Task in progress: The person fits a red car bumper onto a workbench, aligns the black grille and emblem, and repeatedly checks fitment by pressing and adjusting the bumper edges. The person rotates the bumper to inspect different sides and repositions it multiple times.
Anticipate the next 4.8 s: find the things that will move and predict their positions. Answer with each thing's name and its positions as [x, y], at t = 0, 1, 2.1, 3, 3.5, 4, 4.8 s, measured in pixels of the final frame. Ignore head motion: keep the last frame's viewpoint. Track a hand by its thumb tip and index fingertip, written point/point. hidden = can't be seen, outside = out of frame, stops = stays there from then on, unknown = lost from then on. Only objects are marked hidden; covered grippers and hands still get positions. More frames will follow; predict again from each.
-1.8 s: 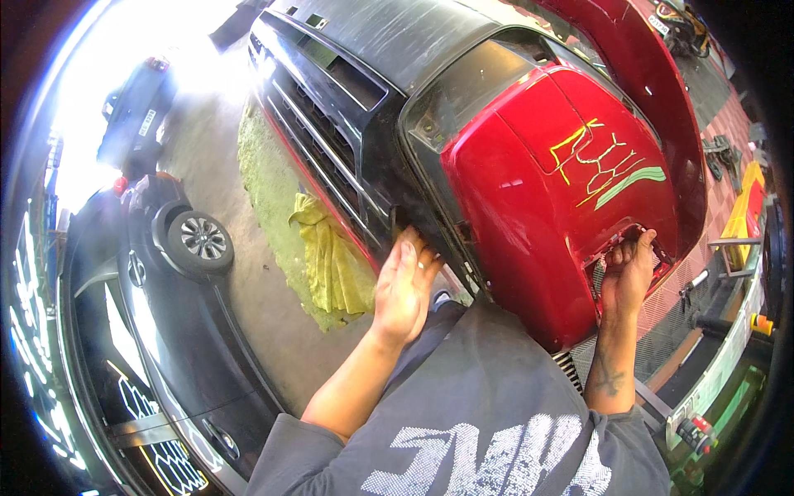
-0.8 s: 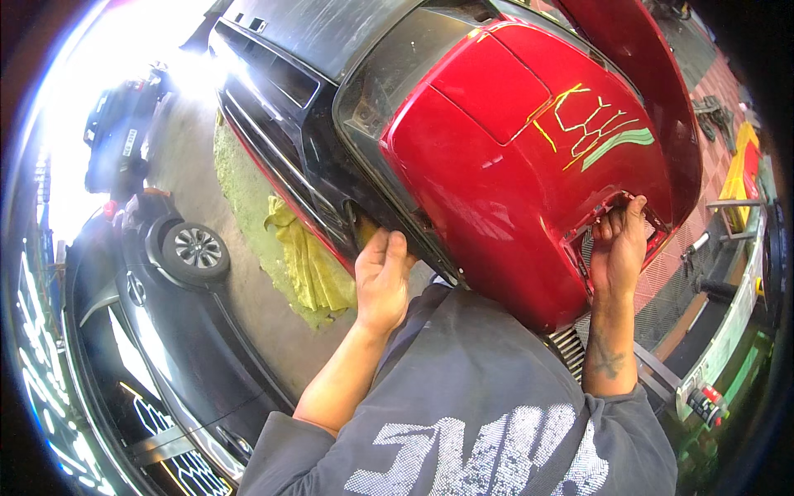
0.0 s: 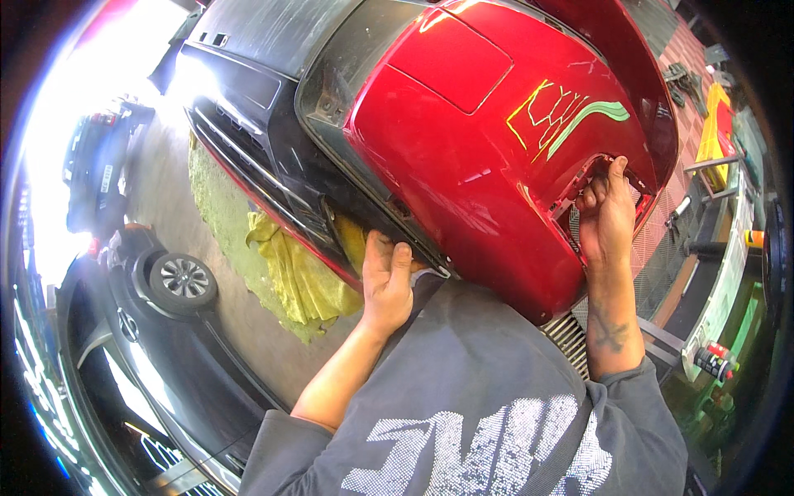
red front bumper with black grille: [316, 109] [318, 115] [280, 83] [284, 106] [289, 98] [296, 78] [287, 103]
left hand: [407, 244]/[403, 223] [433, 265]/[415, 219] [416, 213]/[418, 214] [249, 209]/[237, 202] [314, 241]/[326, 236] [238, 155]/[223, 144] [230, 22]/[228, 11]
right hand: [622, 159]/[604, 163] [622, 153]/[607, 169] [620, 151]/[601, 172] [343, 213]/[343, 198] [337, 214]/[344, 185] [351, 163]/[351, 171] [339, 238]/[357, 212]

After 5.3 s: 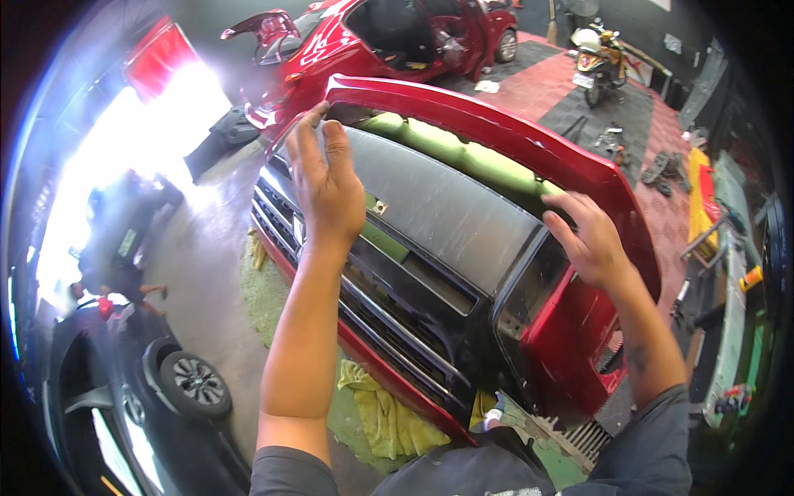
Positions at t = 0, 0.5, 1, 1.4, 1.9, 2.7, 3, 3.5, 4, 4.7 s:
red front bumper with black grille: [403, 260] [430, 254] [422, 253] [402, 256] [400, 246] [402, 245] [396, 252] [396, 247] [359, 251] [377, 254]
left hand: [333, 127]/[325, 111] [352, 222]/[345, 218] [361, 239]/[347, 242] [380, 245]/[376, 246] [386, 237]/[381, 238] [410, 266]/[346, 211] [412, 271]/[350, 217] [421, 260]/[351, 210] [432, 248]/[360, 207] [461, 284]/[386, 223]
right hand: [545, 228]/[545, 209] [489, 236]/[486, 216] [488, 235]/[487, 223] [489, 236]/[484, 221] [468, 218]/[461, 202] [434, 214]/[443, 181] [432, 213]/[444, 185] [397, 220]/[380, 211] [414, 234]/[411, 207] [410, 192]/[420, 159]

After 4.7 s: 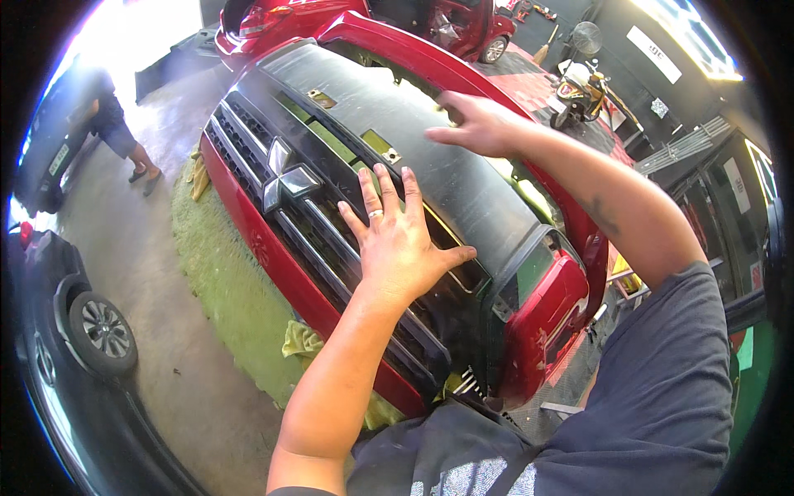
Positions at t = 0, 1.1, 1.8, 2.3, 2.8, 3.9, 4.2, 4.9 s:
red front bumper with black grille: [385, 198] [384, 223] [376, 214] [364, 194] [364, 194] [336, 135] [342, 133] [330, 120]
left hand: [463, 254]/[400, 168] [464, 284]/[413, 231] [469, 284]/[416, 235] [254, 373]/[255, 364] [221, 309]/[237, 314] [206, 214]/[235, 184] [239, 195]/[258, 190] [238, 177]/[256, 170]
right hand: [431, 145]/[441, 118] [495, 205]/[482, 208] [489, 206]/[485, 208] [518, 257]/[527, 241] [389, 332]/[402, 316] [247, 218]/[236, 178] [231, 199]/[219, 170] [223, 221]/[220, 183]

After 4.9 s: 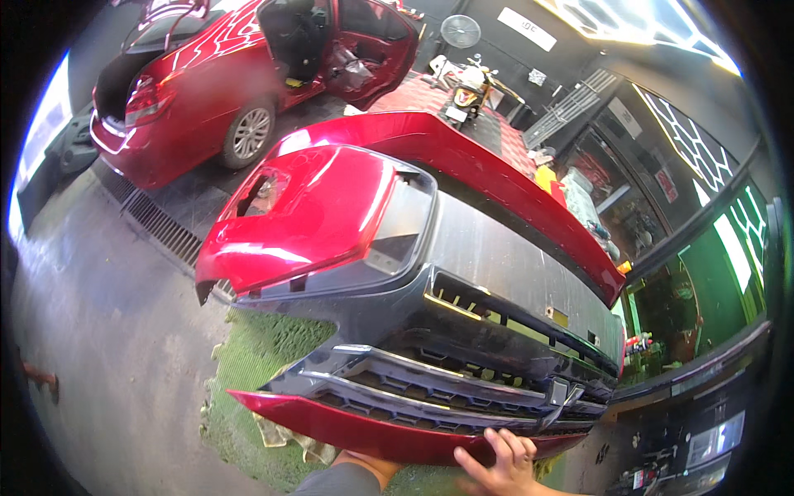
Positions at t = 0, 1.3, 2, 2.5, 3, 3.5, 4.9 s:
red front bumper with black grille: [471, 316] [438, 320] [431, 310] [450, 287] [454, 277] [456, 274] [433, 279]
left hand: [362, 412]/[373, 391] [350, 383]/[367, 362] [325, 305]/[330, 276] [321, 287]/[319, 261] [319, 289]/[320, 258] [309, 290]/[328, 250] [289, 302]/[297, 260]
right hand: [466, 468]/[458, 454] [453, 291]/[475, 264] [311, 315]/[291, 295] [341, 312]/[303, 297] [348, 312]/[326, 294] [353, 311]/[321, 299] [297, 308]/[271, 295]

